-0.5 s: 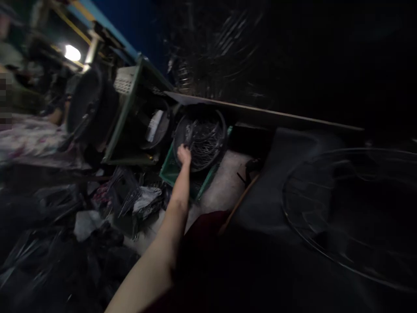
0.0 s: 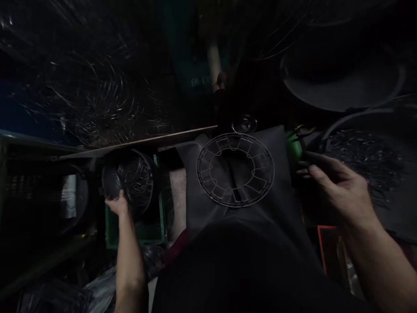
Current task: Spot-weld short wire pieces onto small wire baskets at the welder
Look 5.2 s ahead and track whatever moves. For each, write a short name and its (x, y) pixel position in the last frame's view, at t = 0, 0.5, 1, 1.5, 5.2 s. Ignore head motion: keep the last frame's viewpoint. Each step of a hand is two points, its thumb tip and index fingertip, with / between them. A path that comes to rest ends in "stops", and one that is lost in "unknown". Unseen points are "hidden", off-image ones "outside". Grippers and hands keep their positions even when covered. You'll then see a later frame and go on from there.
round wire basket: (235, 170) (235, 170) (235, 170) (239, 171) (233, 148)
round wire grate with parallel bars: hidden (250, 168) (245, 169) (240, 169) hidden

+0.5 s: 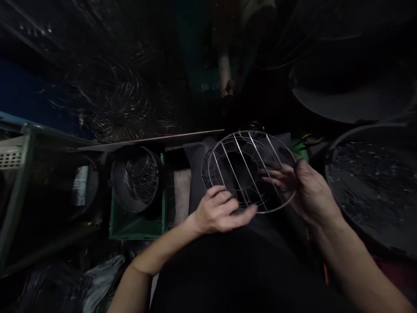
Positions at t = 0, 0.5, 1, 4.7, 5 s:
round wire basket: (240, 172) (240, 172) (241, 174) (237, 152) (240, 155)
round wire grate with parallel bars: (253, 172) (247, 172) (243, 173) hidden hidden
left hand: (236, 204)/(245, 194) (213, 162)/(213, 147) (219, 149)/(223, 143) (222, 155)/(207, 122) (219, 158)/(219, 130)

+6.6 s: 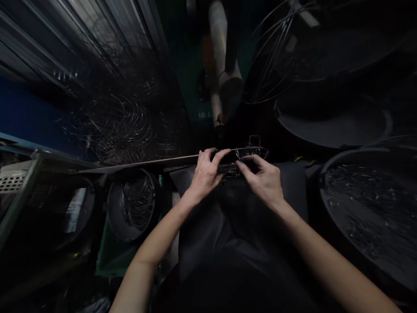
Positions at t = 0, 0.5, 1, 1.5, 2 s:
round wire basket: (238, 162) (233, 148) (234, 144) (235, 143) (236, 142)
short wire piece: (237, 156) (231, 150) (232, 146) (233, 144) (234, 143)
left hand: (217, 170)/(228, 150) (214, 161)/(225, 141) (214, 157)/(224, 140) (215, 157)/(225, 138) (217, 156)/(225, 138)
right hand: (238, 161)/(238, 162) (232, 154)/(233, 154) (232, 150)/(234, 152) (234, 148)/(235, 148) (233, 147)/(235, 149)

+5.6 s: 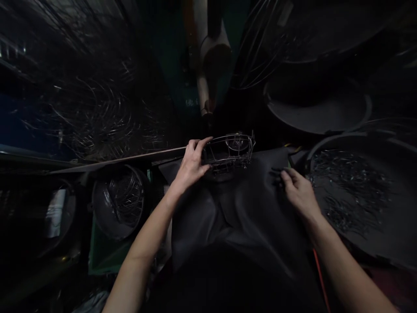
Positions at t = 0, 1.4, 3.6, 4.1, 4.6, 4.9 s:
round wire basket: (227, 153) (226, 132) (226, 153) (227, 153) (226, 143) (224, 141)
left hand: (210, 162)/(211, 137) (208, 146)/(216, 128) (205, 167)/(201, 143) (208, 163)/(210, 141) (206, 155)/(216, 133) (203, 154)/(213, 133)
right hand: (288, 169)/(283, 169) (227, 135)/(227, 135) unknown

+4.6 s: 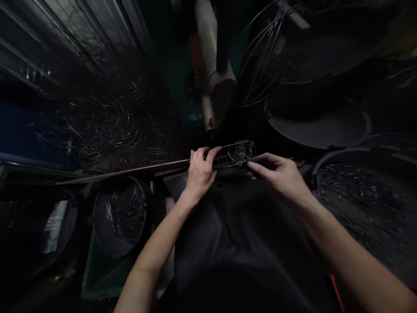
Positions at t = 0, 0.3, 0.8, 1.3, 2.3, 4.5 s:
round wire basket: (228, 156) (226, 155) (228, 151) (231, 144) (232, 142) (232, 153)
short wire piece: hidden (228, 154) (228, 151) (229, 144) (228, 139) hidden
left hand: (209, 168)/(218, 147) (206, 167)/(216, 147) (207, 164)/(218, 145) (210, 158)/(219, 140) (212, 153)/(219, 134) (217, 165)/(217, 143)

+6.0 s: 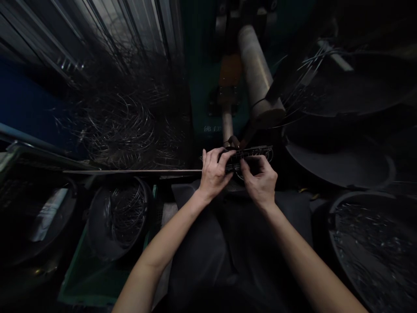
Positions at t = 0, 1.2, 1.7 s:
round wire basket: (245, 161) (243, 195) (244, 193)
left hand: (228, 170)/(233, 151) (226, 208)/(222, 173) (222, 204)/(216, 174)

